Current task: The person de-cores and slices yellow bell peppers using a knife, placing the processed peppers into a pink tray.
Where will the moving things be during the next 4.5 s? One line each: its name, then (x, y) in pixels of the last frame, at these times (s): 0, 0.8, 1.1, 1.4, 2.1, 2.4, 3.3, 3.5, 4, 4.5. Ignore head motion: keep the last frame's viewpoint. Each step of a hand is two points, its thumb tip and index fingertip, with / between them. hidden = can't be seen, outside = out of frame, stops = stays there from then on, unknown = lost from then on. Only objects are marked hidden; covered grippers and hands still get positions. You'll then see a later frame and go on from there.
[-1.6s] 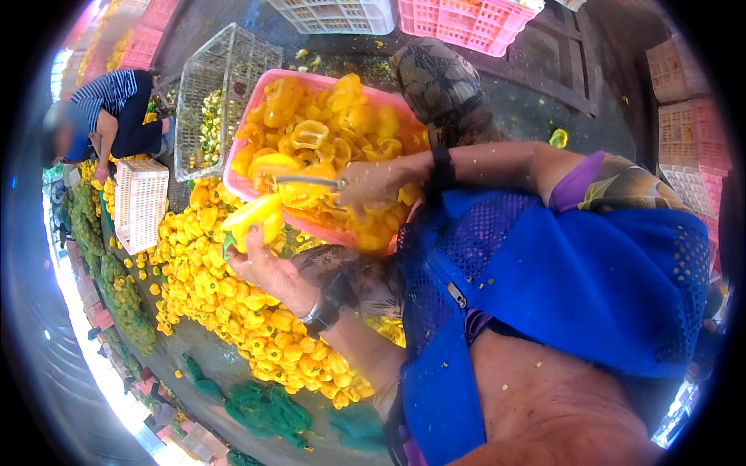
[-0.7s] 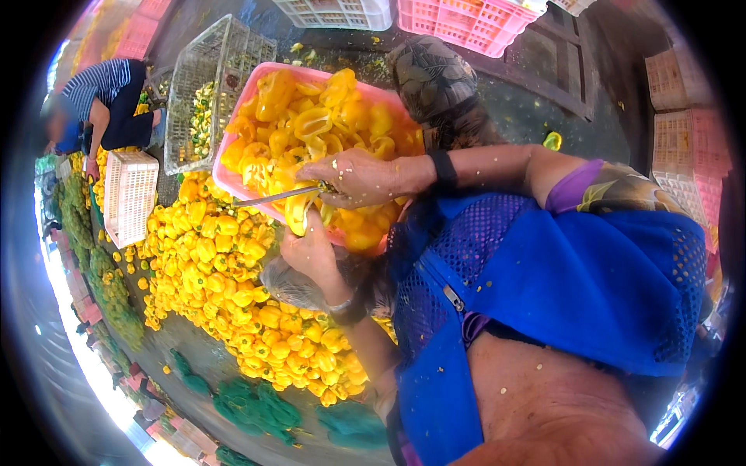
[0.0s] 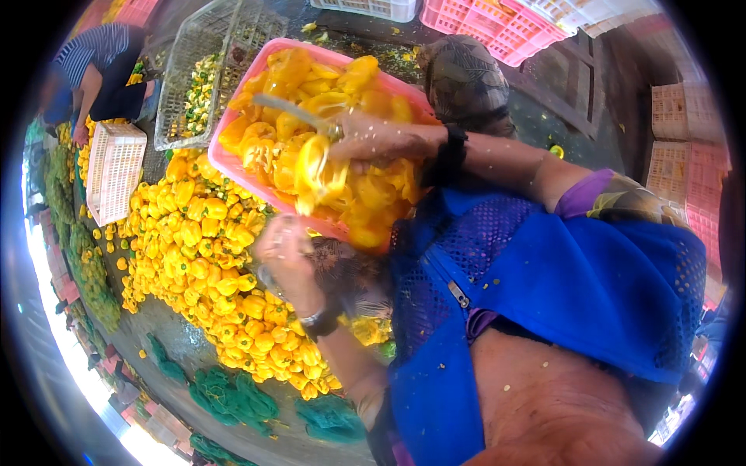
knife: (301, 114) (280, 103) (268, 108) (265, 116) (224, 251) (239, 235) (291, 126) (292, 160) (315, 148) (291, 132)
yellow bell pepper: hidden hidden (232, 313) (231, 302) (203, 279) (221, 252) (299, 175) (302, 183) (309, 192) (303, 196)
left hand: (292, 221)/(301, 231) (233, 289)/(244, 296) (237, 307)/(229, 322) (237, 298)/(227, 305) (200, 293)/(195, 294) (219, 268)/(209, 274) (285, 202)/(292, 183) (294, 186)/(309, 181) (305, 204)/(312, 197) (318, 205)/(312, 223)
right hand: (333, 155)/(338, 157) (294, 135)/(293, 126) (287, 142)/(287, 130) (285, 150)/(287, 136) (262, 267)/(259, 252) (285, 251)/(273, 243) (313, 174)/(309, 161) (324, 192)/(310, 167) (329, 194)/(346, 204) (316, 170)/(318, 146)

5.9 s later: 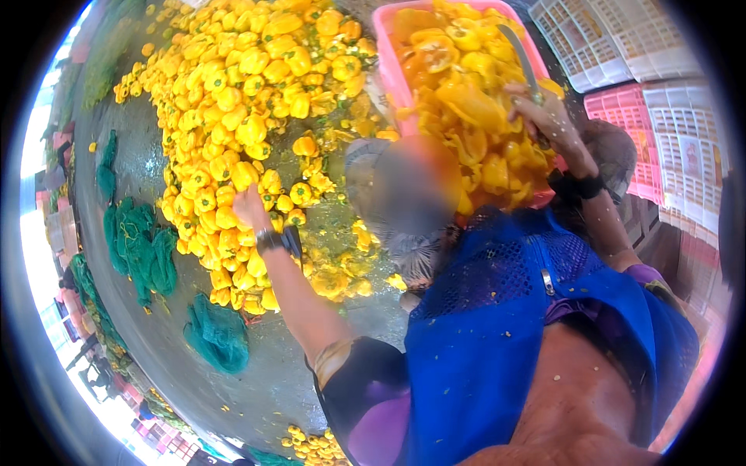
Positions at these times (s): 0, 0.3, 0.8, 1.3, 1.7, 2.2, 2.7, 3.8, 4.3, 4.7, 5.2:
knife: (525, 68) (511, 58) (494, 59) (425, 79) (427, 88) (477, 121) (477, 146) (497, 165) (505, 128) (525, 123) (467, 183)
yellow bell pepper: hidden hidden (230, 215) (248, 170) (405, 127) (478, 127) (488, 133) (477, 180) (491, 185) (510, 172) hidden
left hand: (253, 181)/(253, 190) (232, 223)/(221, 237) (238, 210)/(215, 216) (248, 182)/(225, 164) (421, 150)/(369, 94) (488, 138)/(459, 110) (499, 139)/(480, 121) (463, 171)/(457, 170) (478, 184)/(473, 203) (385, 109)/(378, 149) outside
right hand: (518, 102)/(508, 92) (501, 92)/(496, 85) (485, 97)/(483, 87) (437, 141)/(420, 122) (452, 165)/(420, 113) (493, 167)/(488, 148) (486, 187)/(481, 187) (498, 212)/(496, 170) (505, 190)/(492, 169) (521, 176)/(514, 151) (487, 206)/(483, 186)

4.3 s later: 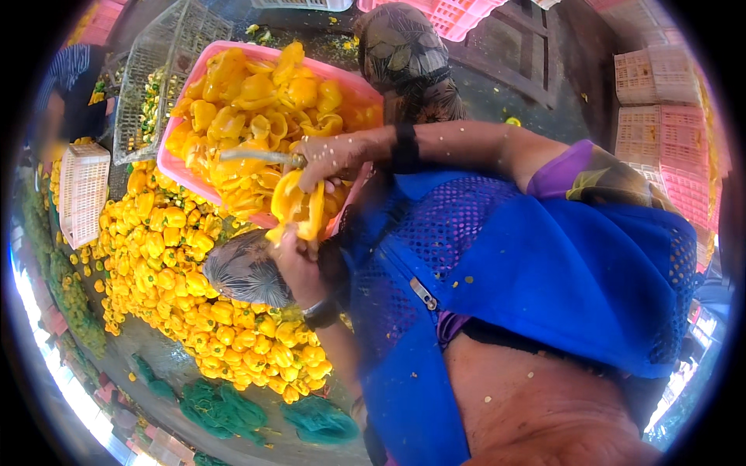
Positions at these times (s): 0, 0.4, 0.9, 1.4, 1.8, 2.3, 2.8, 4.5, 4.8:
knife: (266, 156) (275, 131) (299, 210) (300, 193) (283, 149) (275, 144) (234, 189) (261, 149) (256, 177)
yellow bell pepper: (298, 206) (306, 176) hidden hidden hidden hidden hidden hidden hidden
yellow bell pepper: hidden hidden hidden (284, 337) (292, 329) (291, 328) (235, 311) (280, 187) (281, 195)
left hand: (283, 221)/(295, 236) (175, 273)/(199, 287) (87, 209)/(91, 206) (287, 345)/(293, 345) (297, 331)/(296, 340) (291, 329)/(296, 335) (237, 320)/(236, 324) (297, 198)/(285, 194) (293, 190)/(283, 190)
right hand: (313, 195)/(295, 187) (314, 169)/(296, 155) (330, 209)/(313, 198) (330, 189)/(313, 181) (314, 162)/(295, 150) (307, 170)/(299, 157) (264, 221)/(260, 207) (299, 184)/(285, 174) (298, 186)/(279, 174)

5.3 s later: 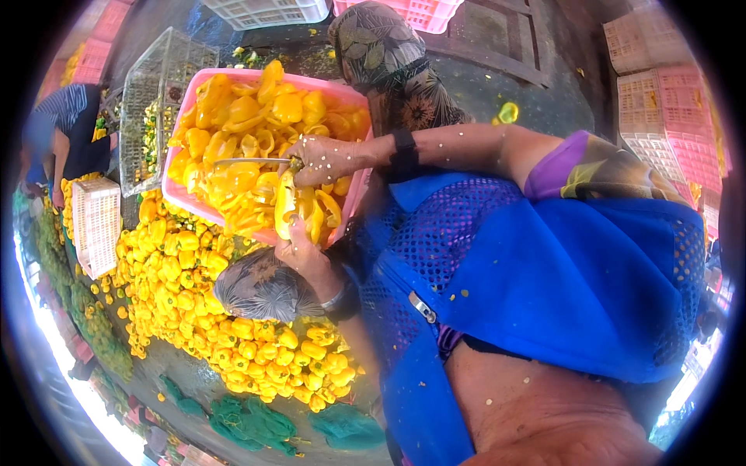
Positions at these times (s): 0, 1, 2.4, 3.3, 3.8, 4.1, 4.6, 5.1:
knife: (259, 161) (272, 139) (259, 152) (203, 263) (183, 224) (200, 192) (235, 139) (237, 118)
yellow bell pepper: (289, 204) (276, 191) hidden hidden hidden hidden hidden hidden
yellow bell pepper: hidden hidden (329, 323) (252, 337) (208, 251) (223, 215) (278, 190) (279, 185)
left hand: (293, 219)/(288, 209) (293, 182)/(292, 197) (328, 334)/(335, 331) (261, 342)/(254, 344) (212, 276)/(215, 275) (241, 237)/(242, 244) (205, 277)/(223, 274) (128, 209)/(141, 225)
right hand: (298, 182)/(289, 176) (293, 173)/(305, 180) (289, 179)/(285, 165) (246, 285)/(230, 273) (222, 266)/(209, 238) (241, 225)/(226, 216) (272, 173)/(276, 175) (250, 142)/(246, 126)

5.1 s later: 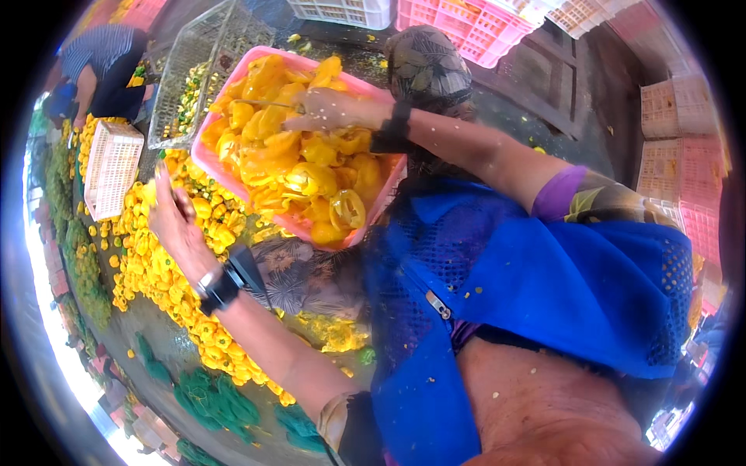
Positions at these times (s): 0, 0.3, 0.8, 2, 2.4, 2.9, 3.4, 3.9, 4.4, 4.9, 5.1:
knife: (283, 107) (279, 119) (272, 122) (221, 198) (209, 229) (236, 190) (268, 197) (307, 197) (297, 137) (286, 153) (307, 124)
yellow bell pepper: hidden hidden hidden (253, 332) (223, 273) (251, 227) (260, 212) (266, 225) (297, 197) (307, 206) (324, 199)
left hand: (159, 166)/(168, 185) (110, 154)/(107, 141) (256, 336)/(259, 339) (259, 334)/(251, 334) (237, 289)/(199, 284) (247, 252)/(218, 247) (268, 220)/(233, 222) (265, 225)/(235, 230) (307, 218)/(284, 224) (306, 223)/(314, 223) (316, 226)/(327, 226)
right hand: (292, 132)/(289, 117) (303, 140)/(293, 131) (298, 157)/(290, 148) (250, 228)/(245, 213) (229, 265)/(228, 256) (275, 222)/(251, 199) (314, 210)/(282, 188) (351, 228)/(331, 209) (314, 183)/(311, 185) (324, 189)/(302, 181) (326, 169)/(312, 167)

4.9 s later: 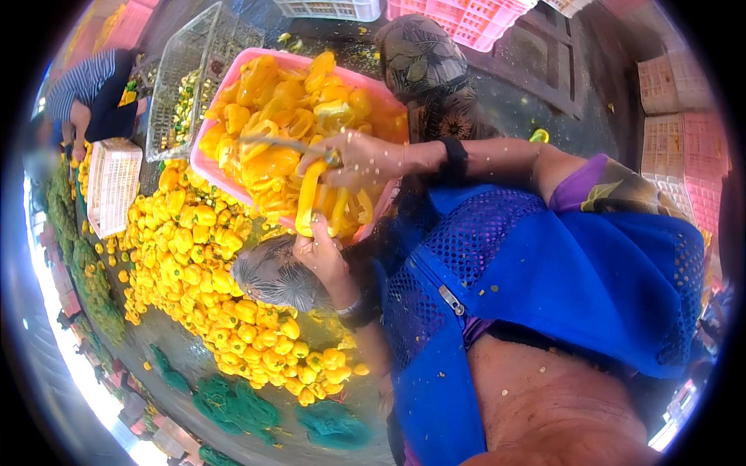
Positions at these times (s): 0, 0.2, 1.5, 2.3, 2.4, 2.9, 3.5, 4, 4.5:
knife: (291, 144) (312, 114) (236, 91) (224, 132) (230, 138) (248, 277) (274, 212) (295, 196) (304, 158)
yellow bell pepper: (315, 198) (332, 190) hidden hidden hidden hidden hidden hidden hidden
yellow bell pepper: hidden hidden (335, 356) (356, 351) (352, 353) (239, 336) (258, 230) (280, 206) (314, 206)
left hand: (314, 215)/(323, 216) (325, 219)/(337, 217) (327, 358)/(331, 365) (352, 345)/(341, 351) (341, 350)/(342, 352) (248, 341)/(232, 352) (283, 225)/(239, 243) (275, 222)/(256, 224) (313, 218)/(285, 213)
right hand: (332, 180)/(309, 173) (333, 159)/(319, 158) (252, 110)/(248, 102) (259, 154)/(258, 144) (258, 163)/(258, 153) (282, 288)/(272, 281) (301, 223)/(299, 215) (339, 205)/(325, 204) (371, 211)/(328, 194)

